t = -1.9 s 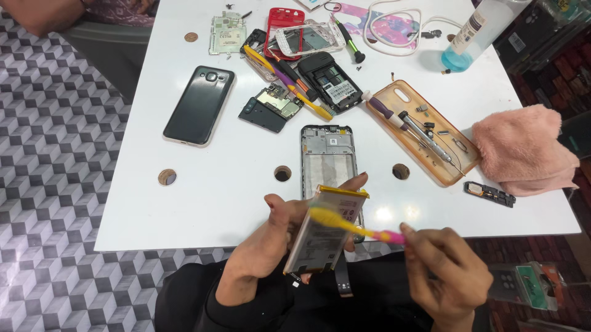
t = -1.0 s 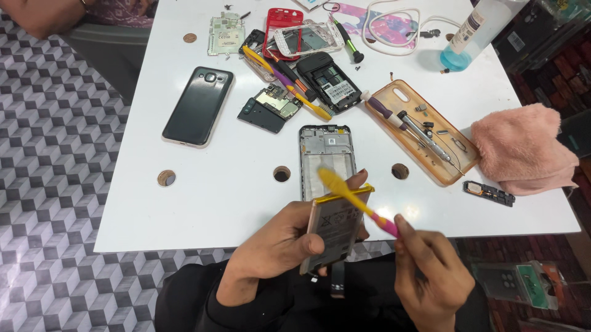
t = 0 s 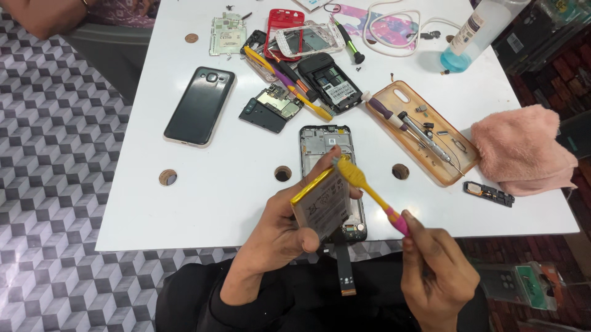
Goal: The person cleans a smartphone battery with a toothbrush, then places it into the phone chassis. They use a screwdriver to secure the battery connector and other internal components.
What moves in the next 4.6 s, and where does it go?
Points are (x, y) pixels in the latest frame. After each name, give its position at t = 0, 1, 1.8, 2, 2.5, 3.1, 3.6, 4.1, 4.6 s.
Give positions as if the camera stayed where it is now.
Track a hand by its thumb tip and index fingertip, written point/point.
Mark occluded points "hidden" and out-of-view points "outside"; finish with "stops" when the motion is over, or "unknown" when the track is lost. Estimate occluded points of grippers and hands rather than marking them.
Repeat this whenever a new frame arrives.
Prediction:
white phone battery with yellow edges: (325, 205) (288, 190) (289, 187) (287, 181) (286, 178) (284, 187) (305, 205) (311, 216) (321, 223)
yellow and pink toothbrush: (395, 219) (366, 251) (369, 240) (361, 245) (380, 227) (369, 225) (357, 241) (385, 225) (366, 254)
left hand: (304, 248)/(336, 158) (211, 200)/(291, 133) (211, 185)/(290, 131) (209, 176)/(284, 129) (221, 166)/(286, 130) (218, 162)/(290, 124) (246, 167)/(334, 149) (257, 173)/(346, 177) (265, 182)/(346, 201)
right hand: (407, 232)/(411, 213) (381, 246)/(387, 237) (383, 235)/(388, 230) (381, 240)/(383, 241) (388, 234)/(392, 225) (385, 236)/(386, 220) (380, 247)/(375, 233) (398, 231)/(400, 215) (383, 264)/(384, 245)

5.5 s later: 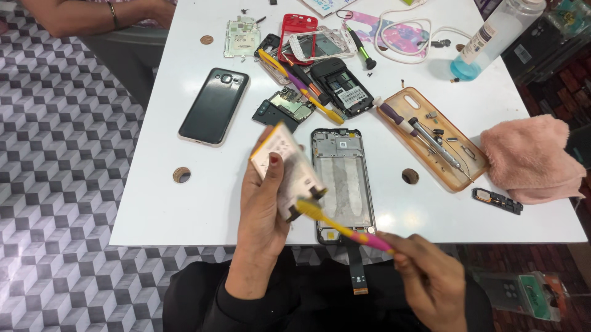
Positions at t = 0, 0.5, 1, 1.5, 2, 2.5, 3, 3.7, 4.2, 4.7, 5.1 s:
white phone battery with yellow edges: (288, 172) (250, 188) (245, 200) (263, 177) (267, 184) (267, 187) (273, 190) (291, 199) (297, 203) (305, 208) (307, 210)
yellow and pink toothbrush: (369, 240) (354, 252) (341, 269) (363, 258) (359, 260) (365, 255) (373, 246) (374, 249) (353, 260) (390, 245) (368, 252)
left hand: (273, 154)/(278, 132) (212, 164)/(243, 135) (216, 188)/(212, 148) (211, 167)/(233, 121) (191, 171)/(245, 120) (189, 174)/(246, 121) (197, 173)/(268, 123) (213, 173)/(303, 134) (220, 178)/(316, 142) (229, 179)/(331, 149) (232, 182)/(339, 152)
right hand: (392, 251)/(387, 229) (379, 272)/(368, 246) (363, 288)/(350, 257) (388, 270)/(379, 249) (385, 270)/(376, 254) (385, 261)/(382, 254) (392, 252)/(389, 246) (393, 253)/(393, 248) (378, 267)/(378, 260) (404, 250)/(401, 245) (387, 258)/(383, 252)

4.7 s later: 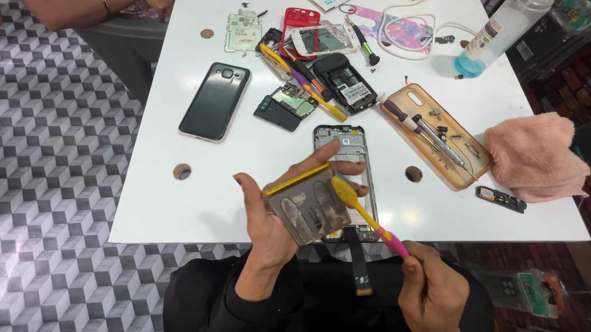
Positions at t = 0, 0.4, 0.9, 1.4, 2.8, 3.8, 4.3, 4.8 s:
white phone battery with yellow edges: (308, 204) (311, 206) (311, 206) (320, 217) (288, 197) (300, 210) (303, 212) (281, 200)
yellow and pink toothbrush: (392, 242) (371, 249) (360, 265) (391, 258) (358, 264) (376, 266) (400, 258) (440, 213)
left hand: (232, 174)/(335, 145) (235, 177)/(344, 147) (227, 211)/(335, 158) (265, 235)/(350, 178) (219, 170)/(301, 149) (258, 173)/(299, 146) (262, 176)/(303, 146) (239, 176)/(272, 142)
right hand: (407, 247)/(404, 242) (391, 255)/(386, 249) (384, 272)/(382, 266) (409, 266)/(398, 261) (380, 274)/(384, 264) (408, 249)/(397, 245) (421, 245)/(417, 240) (464, 224)/(471, 211)

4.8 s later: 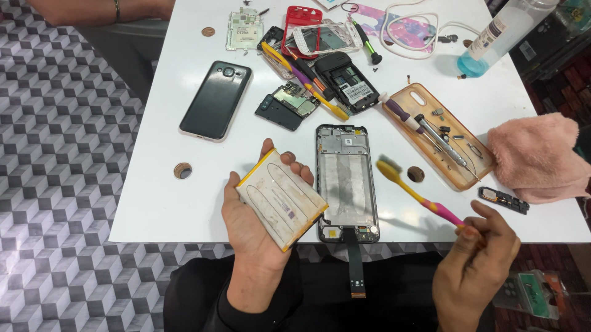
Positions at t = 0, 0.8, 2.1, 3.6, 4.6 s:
white phone battery with yellow edges: (282, 199) (300, 190) (372, 183) (374, 193) (354, 190)
yellow and pink toothbrush: (441, 212) (417, 171) (407, 170) stops
left hand: (239, 176)/(272, 142) (240, 165)/(284, 146) (378, 231)/(360, 158) (366, 207)/(369, 180) (334, 192)/(329, 162)
right hand: (466, 224)/(473, 210) (429, 192)/(440, 191) (409, 189)/(410, 153) (396, 200)/(402, 187) (369, 197)/(388, 153)

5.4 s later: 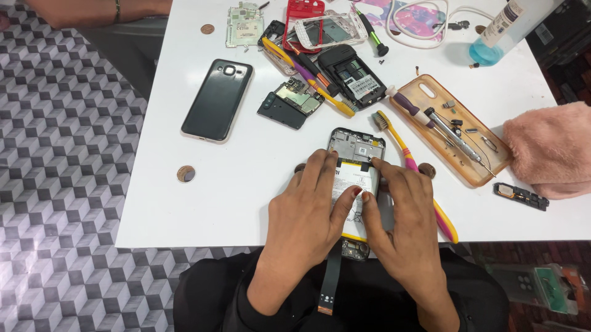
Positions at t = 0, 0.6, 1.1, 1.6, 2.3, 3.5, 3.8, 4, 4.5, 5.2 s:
white phone battery with yellow edges: (351, 200) (348, 200) (347, 194) (349, 190) (349, 190) (349, 190) (349, 190) (349, 190) (348, 190) (349, 183)
open phone chassis with flex cable: (348, 192) (346, 191) (347, 185) (348, 184) (346, 183) (346, 183) (346, 183) (347, 184) (347, 184) (348, 177)
silver precision screwdriver: (453, 137) (453, 137) (453, 137) (453, 137) (453, 137) (577, 167) (462, 225) (442, 230) (428, 221) (538, 149)
left hand: (354, 190)/(331, 157) (335, 183)/(332, 163) (329, 181)/(325, 166) (325, 184)/(324, 177) (329, 193)/(333, 176) (314, 258)/(339, 217) (346, 254)/(356, 221) (341, 251)/(356, 230) (328, 247)/(356, 234) (336, 241)/(365, 216)
right hand: (366, 198)/(376, 162) (356, 200)/(361, 172) (355, 191)/(358, 166) (510, 172)/(522, 167) (477, 156)/(481, 135) (552, 165)/(544, 165) (435, 230)/(409, 227) (423, 229)/(396, 247) (401, 221)/(387, 239) (515, 140)/(513, 134)

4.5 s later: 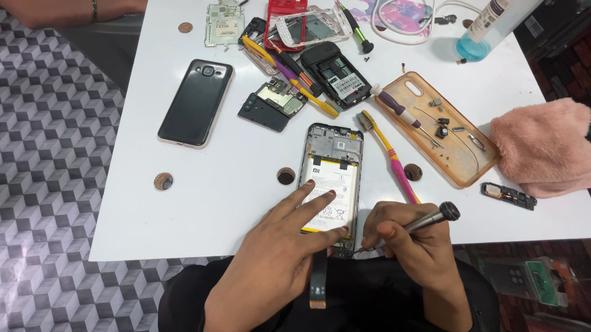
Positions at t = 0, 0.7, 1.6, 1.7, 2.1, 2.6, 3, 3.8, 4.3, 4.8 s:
silver precision screwdriver: (413, 226) (527, 149) (504, 155) (512, 157) (518, 196) (497, 145) (520, 154) (418, 218) (405, 219) (405, 213)
thin antenna wire: (471, 151) (471, 151) hidden hidden hidden hidden hidden (363, 205) stops
left hand: (311, 253)/(340, 240) (319, 247)/(349, 221) (325, 212)/(317, 200) (327, 210)/(318, 199) (337, 207)/(314, 165) (343, 228)/(337, 193) (337, 234)/(330, 198) (336, 237)/(337, 218) (337, 238)/(340, 227) (339, 241)/(340, 232)
right hand: (385, 226)/(373, 243) (504, 140)/(502, 133) (482, 152)/(486, 145) (483, 148)/(493, 141) (491, 157)/(486, 145) (480, 150)/(483, 140) (493, 149)/(504, 153) (385, 230)/(407, 225) (378, 233)/(389, 223) (377, 231)/(394, 217)

